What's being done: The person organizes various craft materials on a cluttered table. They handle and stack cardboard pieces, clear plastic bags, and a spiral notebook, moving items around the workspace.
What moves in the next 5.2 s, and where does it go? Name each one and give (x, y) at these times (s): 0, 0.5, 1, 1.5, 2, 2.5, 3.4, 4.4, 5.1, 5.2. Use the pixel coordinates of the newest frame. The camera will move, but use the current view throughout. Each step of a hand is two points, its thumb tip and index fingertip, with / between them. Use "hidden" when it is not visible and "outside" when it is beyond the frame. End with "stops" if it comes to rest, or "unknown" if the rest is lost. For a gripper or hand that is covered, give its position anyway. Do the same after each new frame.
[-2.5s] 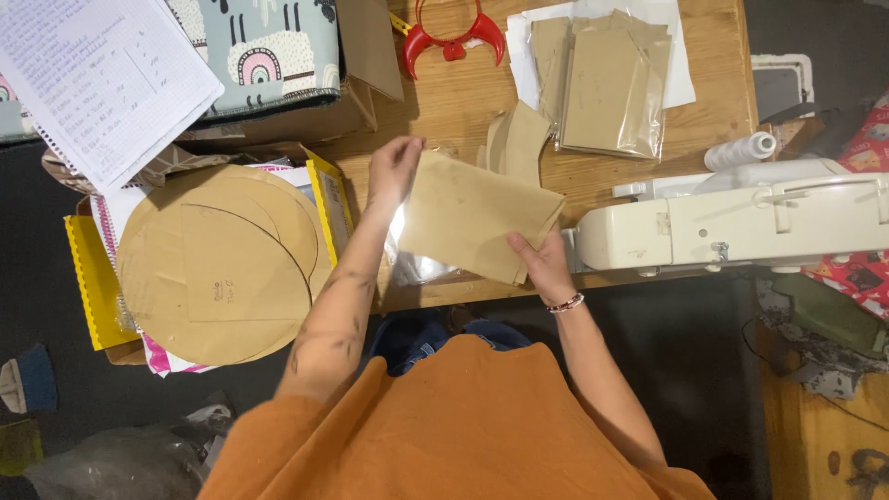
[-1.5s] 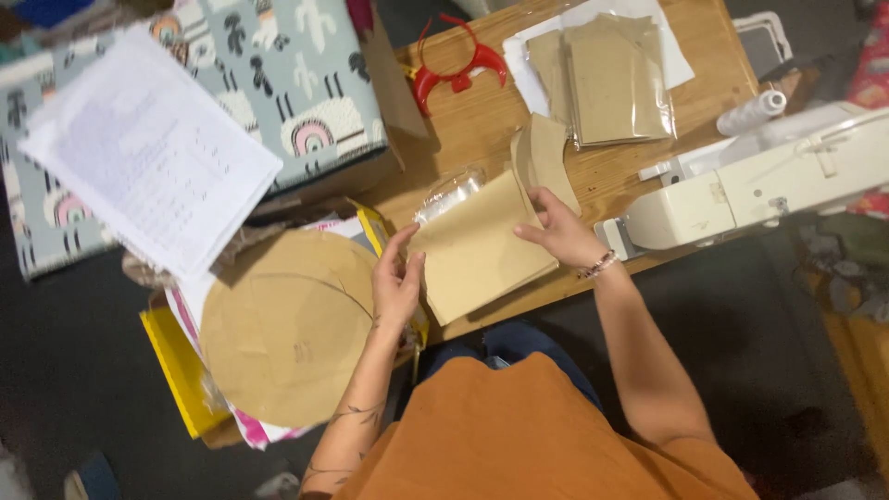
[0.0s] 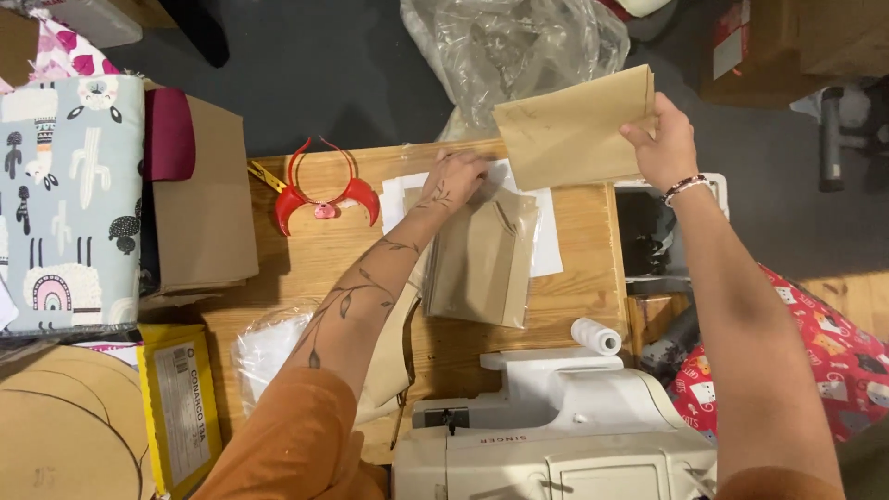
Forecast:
rectangular cardboard sheets: (576, 128) (554, 109) (567, 168) (549, 210) (493, 272) (473, 278) (493, 271) stops
clear plastic bag of cardboard pieces: (483, 253) (487, 256) (485, 275) (494, 281) (482, 267) (470, 265) (495, 251) (518, 239) stops
left hand: (479, 179)/(483, 178) (498, 191)/(496, 195) (487, 213)/(474, 205) (505, 227)/(492, 214) (487, 212)/(474, 216) (462, 205)/(448, 185) (417, 288)/(411, 260) (238, 421)/(236, 394) (106, 452)/(107, 435) (66, 456)/(2, 450)
right hand: (624, 127)/(629, 105) (602, 100)/(599, 76) (600, 135)/(589, 119) (555, 171)/(545, 165) (497, 247)/(492, 247) (491, 210)/(511, 228) (526, 204)/(528, 184) (228, 377)/(255, 339) (186, 353)/(173, 357) (149, 388)/(137, 389)

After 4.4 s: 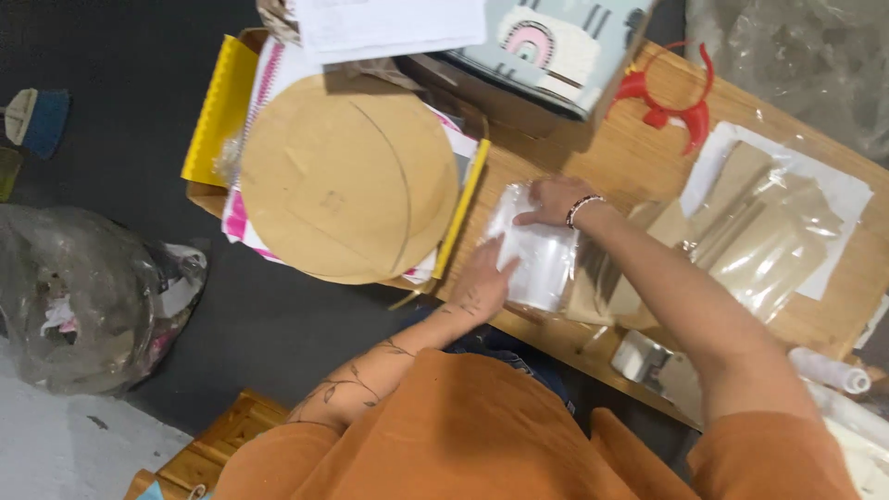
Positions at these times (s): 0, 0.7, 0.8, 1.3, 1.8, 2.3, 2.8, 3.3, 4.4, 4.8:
quarter-circle cardboard piece: (354, 187) (354, 187) (350, 187) (260, 177) (263, 194) (322, 200) (284, 189) (337, 185) (272, 203) (36, 240)
small cardboard circle: (347, 194) (347, 194) (347, 194) (347, 194) (332, 164) (332, 193) (299, 195) (341, 190) (301, 198) (88, 230)
medium cardboard circle: (350, 181) (350, 181) (350, 181) (350, 181) (350, 181) (350, 181) (345, 183) (329, 192) (292, 192) (105, 219)
left hand: (519, 264)/(506, 239) (426, 224)/(432, 210) (365, 204)/(344, 168) (211, 186)/(190, 184) (220, 209)/(218, 195) (274, 206)/(257, 188) (242, 200)/(242, 187) (290, 198)/(276, 177) (206, 214)/(193, 195) (98, 229)/(93, 212)
right hand: (513, 222)/(532, 202) (508, 179)/(505, 176) (477, 191)/(476, 187) (415, 198)/(422, 181) (375, 185)/(400, 131) (381, 204)/(379, 191) (381, 208)/(420, 147) (406, 189)/(399, 167) (368, 201)/(358, 195) (391, 196)/(426, 144)

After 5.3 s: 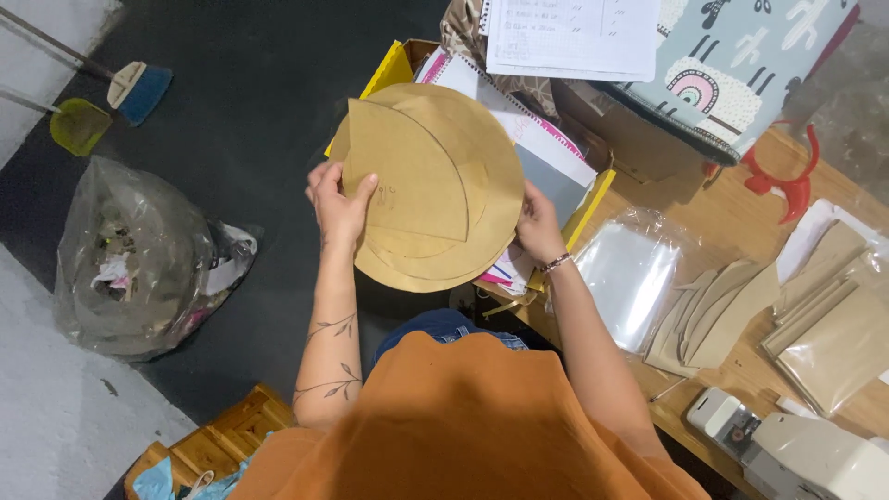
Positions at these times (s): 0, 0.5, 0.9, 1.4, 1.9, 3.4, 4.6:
quarter-circle cardboard piece: (401, 178) (410, 158) (561, 64) (738, 26) (718, 41) stops
small cardboard circle: (420, 187) (431, 170) (578, 71) (752, 32) (714, 49) stops
medium cardboard circle: (424, 181) (442, 164) (596, 82) (764, 48) (721, 62) stops
large cardboard circle: (425, 189) (446, 173) (597, 104) (760, 58) (717, 72) stops
spiral notepad with handwritten list: (571, 36) (571, 36) (562, 27) (556, 21) outside (537, 19) (537, 19)
gray Lumina booklet: (549, 187) (549, 187) (549, 187) (549, 187) (549, 187) (609, 281) (593, 270)
white paper with pink circle drawing: hidden hidden hidden (482, 236) (482, 236) (482, 236) (402, 134)
left hand: (376, 180)/(352, 167) (385, 163)/(364, 147) (515, 48)/outside (601, 76)/outside (510, 24)/(541, 6) (433, 220)/(391, 172) (390, 138)/(393, 128)
right hand: (498, 204)/(501, 175) (539, 209)/(546, 175) (711, 153)/(743, 137) (822, 134)/(846, 135) (748, 147)/(822, 146) (607, 292)/(656, 276) (440, 180)/(446, 174)

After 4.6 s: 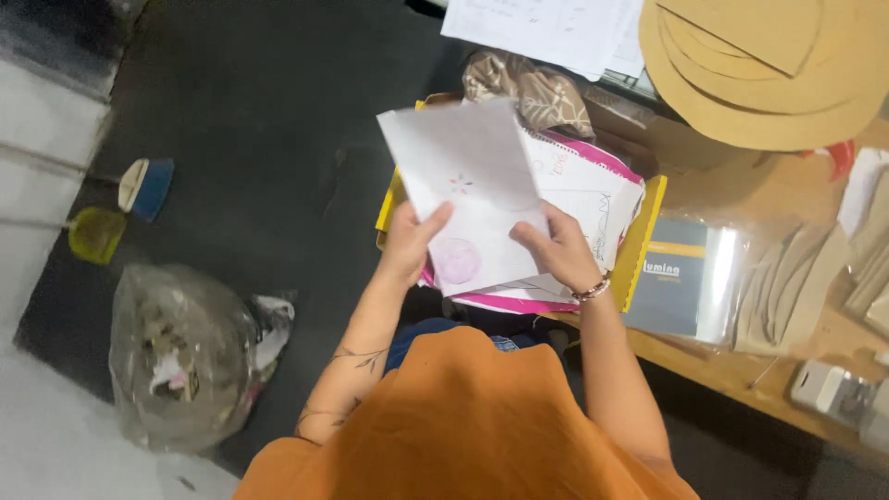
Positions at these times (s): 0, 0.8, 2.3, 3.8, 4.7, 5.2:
white paper with pink circle drawing: (465, 194) (387, 174) (333, 166) (263, 133) (316, 139) (449, 218)
white paper with pencil figure drawing: (576, 208) (520, 226) (343, 180) (275, 148) (322, 158) (465, 246)
notebook page with red writing: (563, 167) (563, 167) (508, 216) (338, 164) (396, 142) (499, 228)
blue-covered spiral notebook: hidden (471, 155) (471, 155) (525, 198) (769, 339) (685, 295)
left hand: (454, 201)/(451, 188) (406, 202)/(418, 191) (365, 190)/(355, 162) (314, 175)/(319, 158) (428, 166)/(436, 146) (445, 213)/(434, 184)
right hand: (512, 230)/(514, 221) (550, 234)/(609, 216) (556, 245)/(598, 228) (510, 269)/(509, 229) (819, 387)/(852, 373) (726, 279)/(744, 263)

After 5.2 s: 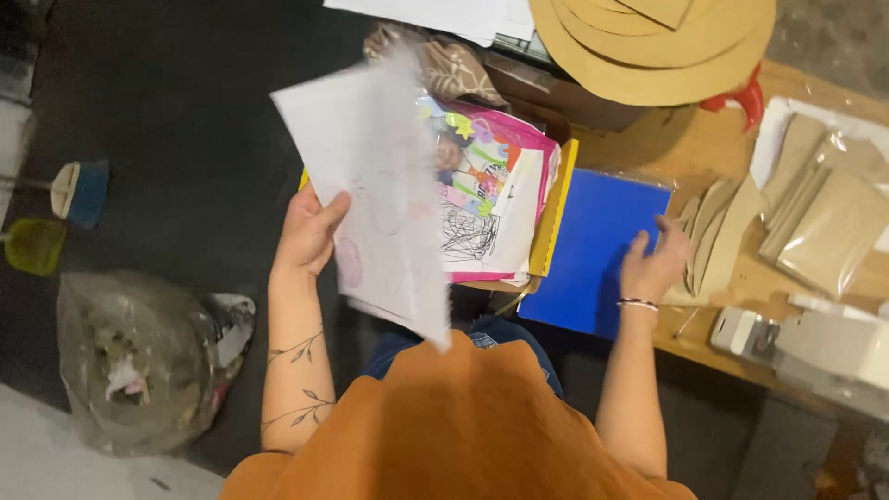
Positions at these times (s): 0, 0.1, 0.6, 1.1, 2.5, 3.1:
white paper with pink circle drawing: (358, 194) (362, 208) (267, 192) (297, 246) (301, 177) (268, 173)
white paper with pencil figure drawing: (382, 222) (388, 228) (316, 217) hidden (325, 201) (295, 196)
notebook page with red writing: (414, 201) (428, 200) (315, 203) (279, 227) (319, 188) (287, 187)
colorful card with child's photo: (469, 160) (469, 160) (458, 157) (722, 167) (661, 146) (651, 151)
left hand: (353, 190)/(342, 161) (348, 202)/(332, 185) (314, 226)/(308, 208) (301, 227)/(303, 200) (342, 220)/(339, 220) (319, 220)/(310, 207)
right hand: (642, 234)/(656, 218) (608, 207)/(604, 196) (488, 195)/(511, 137) (714, 208)/(724, 195) (599, 176)/(603, 165) (483, 190)/(502, 134)

